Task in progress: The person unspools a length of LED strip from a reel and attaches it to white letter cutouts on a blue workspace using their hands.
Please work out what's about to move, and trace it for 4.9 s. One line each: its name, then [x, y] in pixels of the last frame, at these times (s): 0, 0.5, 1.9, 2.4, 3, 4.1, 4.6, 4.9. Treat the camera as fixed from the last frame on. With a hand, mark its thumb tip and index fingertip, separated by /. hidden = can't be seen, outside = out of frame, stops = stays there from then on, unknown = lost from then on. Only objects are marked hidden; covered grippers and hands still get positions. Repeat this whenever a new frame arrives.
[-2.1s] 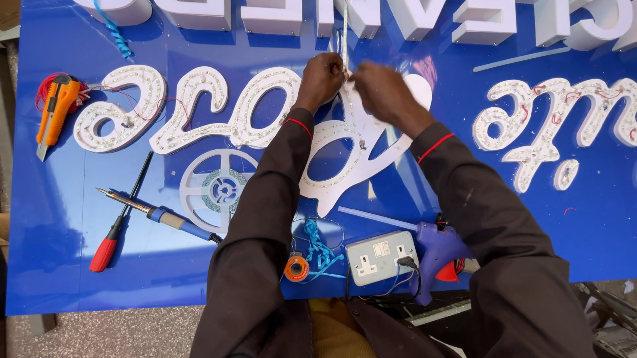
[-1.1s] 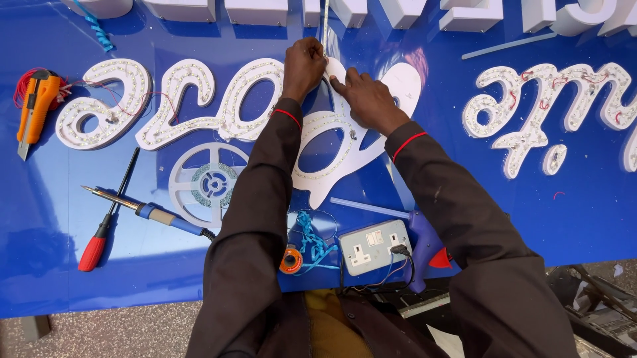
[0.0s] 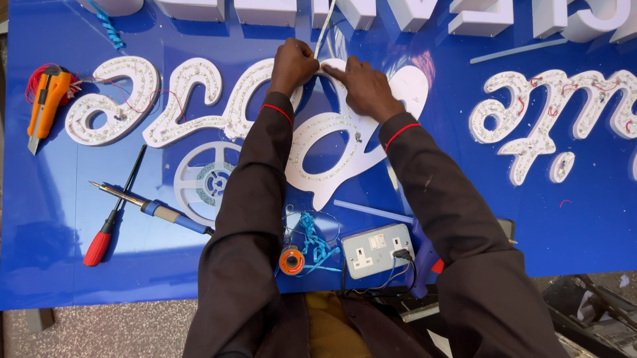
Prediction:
long white LED strip: [318, 62] [322, 59] [324, 63] [333, 64] [345, 62] [345, 66] [348, 72] [348, 77]
left hand: [312, 64]/[311, 66] [325, 62]/[310, 62] [310, 64]/[320, 65] [321, 82]/[325, 76] [330, 78]/[332, 60] [334, 79]/[338, 59] [334, 79]/[340, 63] [334, 80]/[343, 62]
right hand: [359, 88]/[323, 64] [356, 79]/[325, 64] [334, 60]/[329, 67] [349, 66]/[341, 71] [361, 67]/[353, 68] [357, 73]/[345, 72] [360, 80]/[358, 89] [358, 85]/[353, 89]

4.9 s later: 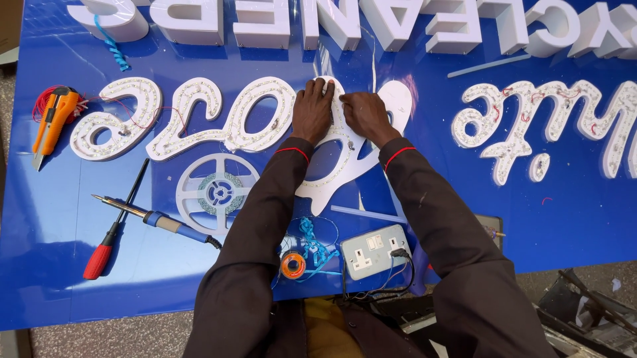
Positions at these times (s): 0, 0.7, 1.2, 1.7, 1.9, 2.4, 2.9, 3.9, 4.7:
long white LED strip: [339, 95] [347, 110] [354, 106] [353, 122] [351, 118] [340, 122] [346, 111] [350, 117] [352, 123]
left hand: [326, 99]/[334, 82] [323, 107]/[336, 87] [327, 110]/[341, 91] [325, 109]/[340, 88] [324, 110]/[340, 88] [333, 113]/[341, 87] [326, 110]/[341, 88] [329, 121]/[348, 110] [333, 123]/[347, 117]
right hand: [349, 102]/[345, 106] [356, 114]/[353, 112] [370, 116]/[365, 114] [362, 140]/[364, 130] [361, 134]/[365, 134] [344, 122]/[346, 117] [353, 123]/[347, 109] [360, 129]/[354, 118] [356, 131]/[355, 134]

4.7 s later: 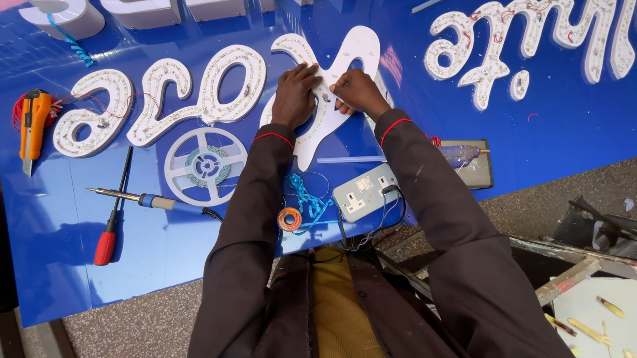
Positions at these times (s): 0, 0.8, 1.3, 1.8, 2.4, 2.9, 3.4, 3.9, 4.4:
long white LED strip: [327, 85] [325, 92] [326, 96] [328, 73] [323, 66] [321, 70] [323, 75] [325, 80] [325, 74]
left hand: [310, 89]/[323, 81] [283, 88]/[297, 82] [292, 86]/[297, 80] [310, 69]/[319, 74] [308, 67]/[322, 64] [315, 69]/[307, 70] [319, 72]/[313, 72] stops
right hand: [332, 90]/[332, 94] [329, 103]/[331, 96] [329, 103]/[331, 95] [340, 70]/[339, 74] [325, 69]/[334, 67] [325, 71]/[333, 67] [327, 77]/[336, 76] [328, 83]/[337, 83] [327, 76]/[333, 72]

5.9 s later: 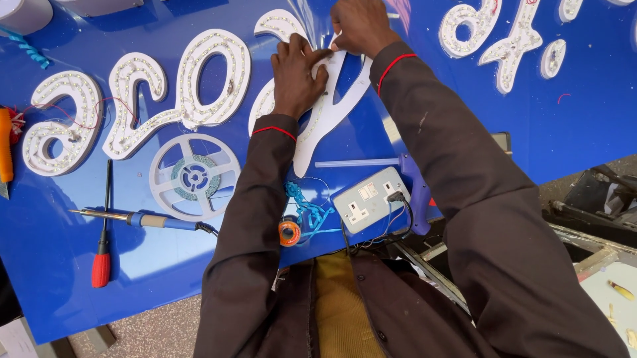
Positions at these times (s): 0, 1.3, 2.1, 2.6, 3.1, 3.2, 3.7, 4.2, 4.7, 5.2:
long white LED strip: [331, 49] [337, 24] [348, 7] [354, 1] [359, 2] [358, 1] [356, 1] outside outside outside
left hand: [322, 65]/[329, 49] [322, 57]/[333, 36] [333, 27]/[342, 15] [342, 11]/[347, 11] [343, 10]/[352, 11] [339, 9]/[351, 10] [342, 6]/outside [340, 3]/[349, 0] outside outside
right hand: [332, 46]/[344, 38] [336, 18]/[347, 14] outside outside/[357, 1] outside outside outside [365, 2]/[370, 4] outside/[372, 1] [395, 20]/[367, 2]

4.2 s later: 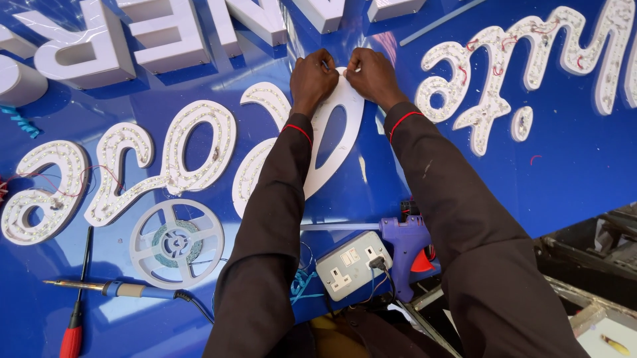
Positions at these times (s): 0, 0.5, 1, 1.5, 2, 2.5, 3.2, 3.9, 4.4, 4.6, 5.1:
long white LED strip: [340, 71] [342, 69] [347, 66] [355, 62] [351, 63] [348, 65] [354, 52] [308, 152] stops
short white LED strip: hidden hidden hidden hidden hidden hidden hidden [248, 319] [248, 319] [243, 319] [239, 309]
left hand: [324, 74]/[332, 71] [332, 69]/[329, 69] [343, 60]/[326, 62] [347, 58]/[332, 59] [337, 63]/[336, 60] [341, 62]/[335, 63] [335, 110]/[334, 92] [211, 296]/[210, 277] [207, 315]/[207, 312] [201, 312]/[202, 310] [216, 319]/[207, 303]
right hand: [347, 72]/[352, 74] [360, 67]/[353, 71] [375, 87]/[349, 72] [385, 83]/[359, 71] [378, 82]/[354, 65] [378, 87]/[352, 63] [378, 77]/[358, 48] [260, 279]/[256, 269] [243, 309]/[233, 307] [231, 301]/[222, 304] [229, 289]/[224, 293]

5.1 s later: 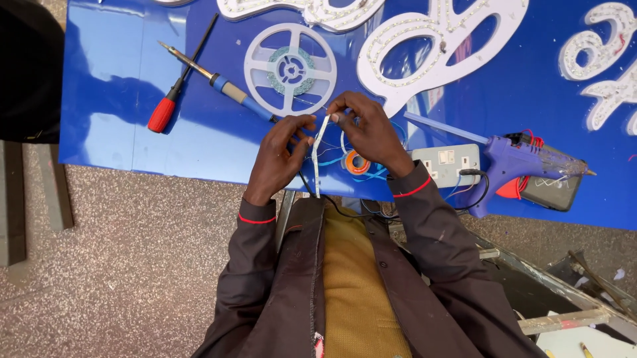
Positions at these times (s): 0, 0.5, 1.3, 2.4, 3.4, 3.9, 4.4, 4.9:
short white LED strip: [316, 151] [324, 163] [350, 118] [420, 116] [424, 135] [424, 131] [403, 125] [471, 120]
blue adhesive backing strip: hidden hidden hidden hidden hidden hidden [377, 104] [321, 75]
left hand: [309, 138]/[314, 115] [324, 162]/[345, 139] [331, 129]/[333, 116] [409, 120]/[419, 107] [411, 136]/[427, 129] [412, 128]/[423, 125] [358, 91]/[367, 93] [225, 44]/[215, 36]
right hand: [334, 115]/[329, 116] [361, 107]/[346, 96] [377, 128]/[374, 112] [429, 124]/[419, 107] [428, 138]/[431, 133] [426, 135]/[430, 127] [417, 132]/[418, 125] [537, 134]/[535, 128]

